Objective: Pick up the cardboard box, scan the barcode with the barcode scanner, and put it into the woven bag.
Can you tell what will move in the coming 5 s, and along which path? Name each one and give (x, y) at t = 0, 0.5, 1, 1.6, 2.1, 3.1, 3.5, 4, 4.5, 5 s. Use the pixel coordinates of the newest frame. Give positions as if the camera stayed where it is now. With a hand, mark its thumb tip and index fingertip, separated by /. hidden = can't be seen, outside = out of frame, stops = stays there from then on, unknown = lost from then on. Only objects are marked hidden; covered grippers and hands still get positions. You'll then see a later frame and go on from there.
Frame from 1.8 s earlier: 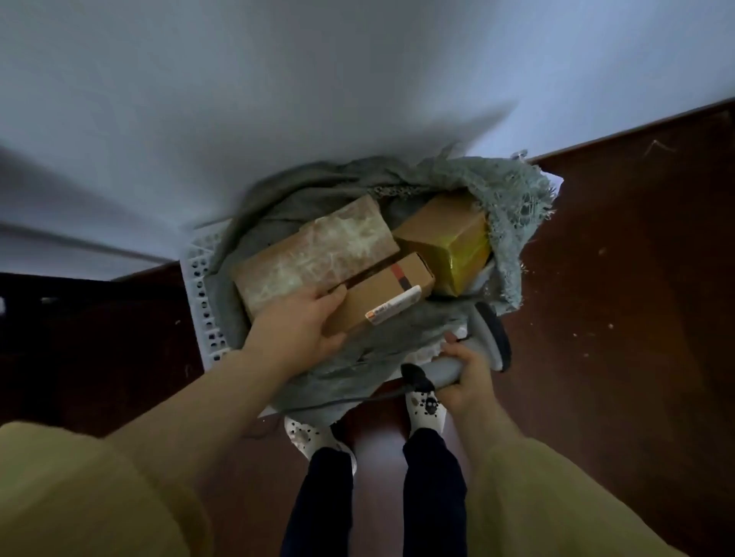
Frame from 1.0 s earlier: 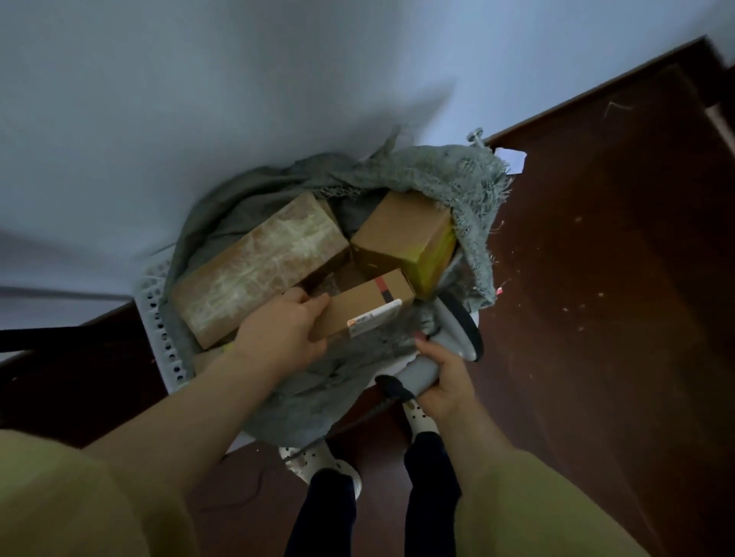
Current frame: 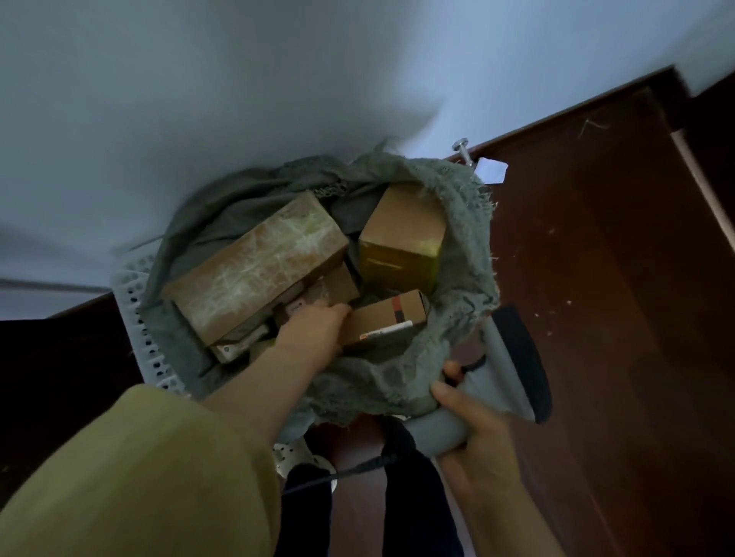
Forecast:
grey barcode scanner: (488, 388) (441, 354) (398, 341) hidden hidden hidden hidden hidden hidden hidden
green woven bag: (327, 287) (311, 294) (142, 387) stops
slim cardboard box with red and black stripe: (379, 320) (360, 342) (308, 363) stops
left hand: (341, 343)/(352, 303) (293, 367)/(303, 339) (231, 347)/(241, 296) unknown
right hand: (421, 393)/(431, 373) (400, 373)/(413, 363) (347, 347)/(352, 350) unknown

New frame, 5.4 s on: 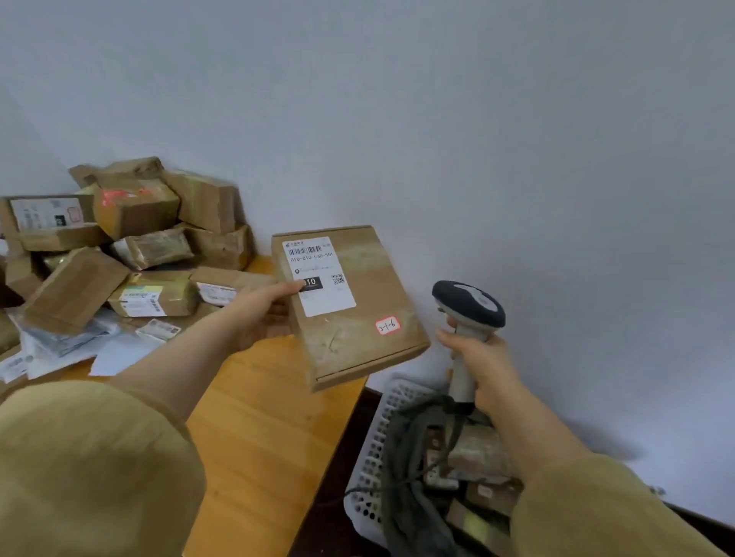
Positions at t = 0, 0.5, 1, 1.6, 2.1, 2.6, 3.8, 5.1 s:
grey barcode scanner: (467, 325) (599, 449) (628, 517) (605, 506) (585, 471) (580, 463) (440, 357) (414, 311)
green woven bag: (442, 482) (442, 482) (507, 486) (484, 488) (488, 472) (487, 449) (422, 479) (422, 479)
wide flat cardboard box with 3-1-6 sticker: (348, 304) (497, 393) (530, 453) (516, 473) (492, 450) (504, 442) (460, 441) (460, 441)
small flat cardboard box with 010 label: (230, 287) (230, 287) (230, 287) (230, 287) (230, 287) (230, 287) (230, 287) (325, 285)
left hand: (304, 287)/(304, 294) (455, 386)/(449, 392) (436, 443)/(436, 444) (439, 422)/(427, 418) (443, 398)/(439, 400) (450, 370)/(444, 361) (369, 347)/(356, 330) (275, 287)/(274, 288)
right hand: (434, 329)/(446, 325) (555, 431)/(564, 438) (586, 507)/(602, 502) (578, 499)/(582, 492) (555, 457)/(565, 466) (552, 439)/(569, 460) (420, 346)/(416, 360) (387, 304)/(395, 312)

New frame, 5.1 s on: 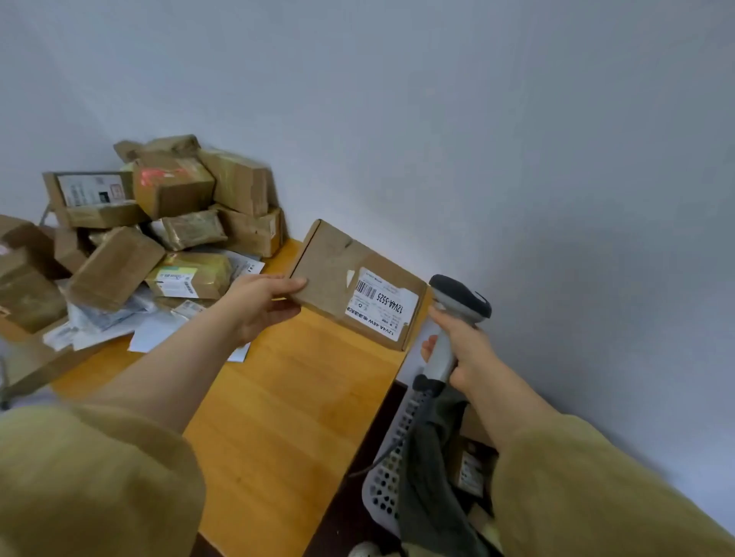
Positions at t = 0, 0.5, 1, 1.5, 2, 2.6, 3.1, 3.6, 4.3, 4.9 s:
grey barcode scanner: (452, 319) (451, 319) (418, 336) (424, 319) (368, 358) (354, 364) (362, 354) (432, 333) (599, 480) outside
small flat cardboard box with 010 label: (357, 285) (324, 357) (339, 337) (333, 328) (283, 304) (255, 347) (269, 339) (327, 334) (512, 426) (592, 469)
left hand: (305, 284)/(304, 285) (264, 361)/(293, 320) (268, 358)/(300, 324) (286, 377)/(306, 345) (247, 250)/(231, 234) (249, 249)/(249, 248) (266, 245)/(263, 245) (287, 255)/(288, 256) (459, 395)/(462, 382) (549, 453)/(538, 448)
right hand: (423, 310)/(430, 318) (419, 300)/(413, 315) (366, 340)/(373, 336) (368, 336)/(387, 315) (344, 389)/(355, 382) (340, 408)/(343, 376) (360, 399)/(357, 370) (403, 368)/(413, 351) (565, 452)/(570, 462) (616, 546)/(613, 548)

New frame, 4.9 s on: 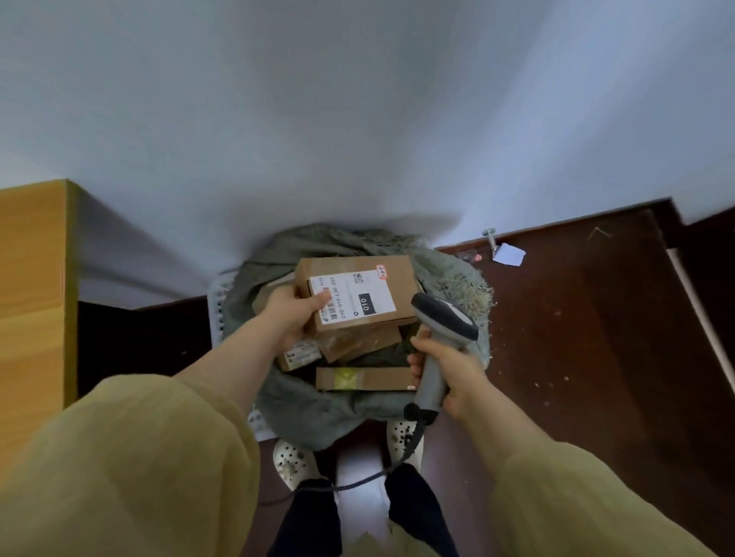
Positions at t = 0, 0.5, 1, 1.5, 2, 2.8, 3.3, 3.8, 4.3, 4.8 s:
grey barcode scanner: (439, 342) (449, 344) (403, 348) (20, 453) outside outside outside hidden hidden hidden
small flat cardboard box with 010 label: (358, 293) (371, 310) (364, 321) (322, 429) stops
left hand: (328, 296)/(322, 294) (340, 327)/(333, 325) (309, 319)/(301, 322) outside outside unknown
right hand: (409, 344)/(411, 342) (422, 346)/(425, 347) (375, 351)/(375, 358) outside outside outside unknown

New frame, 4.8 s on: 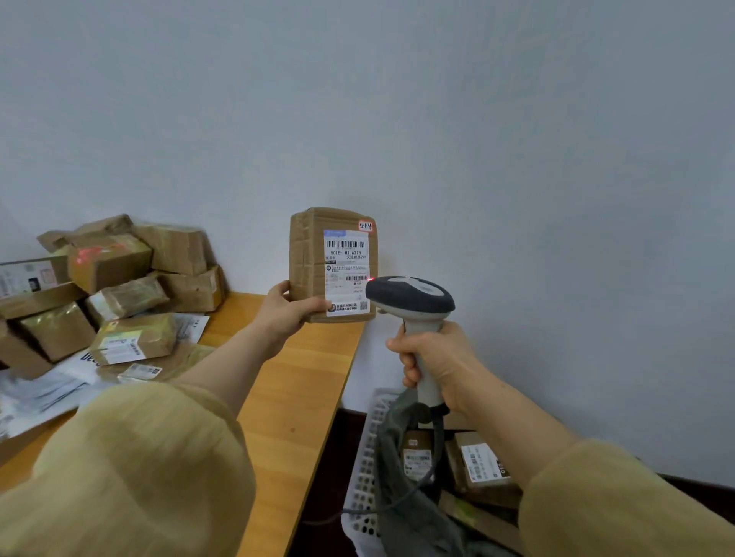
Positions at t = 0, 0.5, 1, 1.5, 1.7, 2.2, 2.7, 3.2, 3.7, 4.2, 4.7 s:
grey barcode scanner: (416, 319) (428, 320) (458, 326) (614, 491) (638, 547) outside (691, 540) (706, 477) (546, 449) (548, 448) (562, 379)
green woven bag: (442, 488) (442, 488) (442, 488) (442, 488) (442, 488) (434, 481) (464, 481) (484, 475) (476, 491) (484, 494) (465, 448)
thick taped cardboard box with blue-marked label: (334, 264) (354, 263) (396, 273) (530, 390) (562, 427) (619, 456) (641, 456) (627, 433) (477, 371) stops
left hand: (331, 307)/(309, 286) (351, 305)/(330, 285) (386, 314)/(367, 295) (500, 416)/(479, 394) (525, 446)/(500, 417) (582, 474)/(565, 436) (581, 496)/(569, 456) (557, 492)/(573, 451) (423, 424)/(415, 418) (406, 430)/(399, 433) (439, 350)/(439, 357)
right hand: (387, 342)/(395, 345) (401, 341)/(410, 342) (429, 342)/(435, 342) (576, 485)/(585, 490) (599, 544)/(605, 543) outside (655, 524)/(667, 527) (660, 463)/(677, 452) (523, 451)/(550, 445) (527, 453)/(548, 444) (537, 384)/(551, 377)

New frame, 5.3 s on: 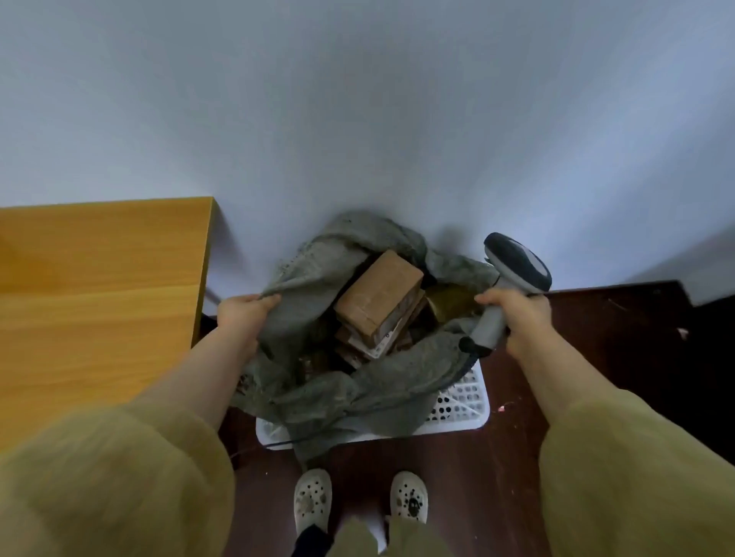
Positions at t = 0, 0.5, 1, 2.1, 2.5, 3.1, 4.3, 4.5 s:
grey barcode scanner: (505, 285) (537, 232) (499, 310) (535, 332) (525, 344) (333, 342) outside outside
green woven bag: (367, 333) (355, 297) (361, 331) (411, 317) (404, 321) outside stops
thick taped cardboard box with blue-marked label: (379, 296) (379, 296) (379, 296) (474, 346) (472, 342) hidden hidden hidden
left hand: (284, 294)/(269, 298) (224, 151)/(243, 162) (264, 289)/(229, 269) (438, 374)/(433, 339) (428, 366)/(426, 329) (261, 381)/(228, 331) outside outside
right hand: (473, 300)/(491, 293) (492, 247)/(488, 217) (471, 328)/(481, 310) (504, 347)/(512, 332) (503, 361)/(513, 351) (299, 364)/(301, 365) outside outside

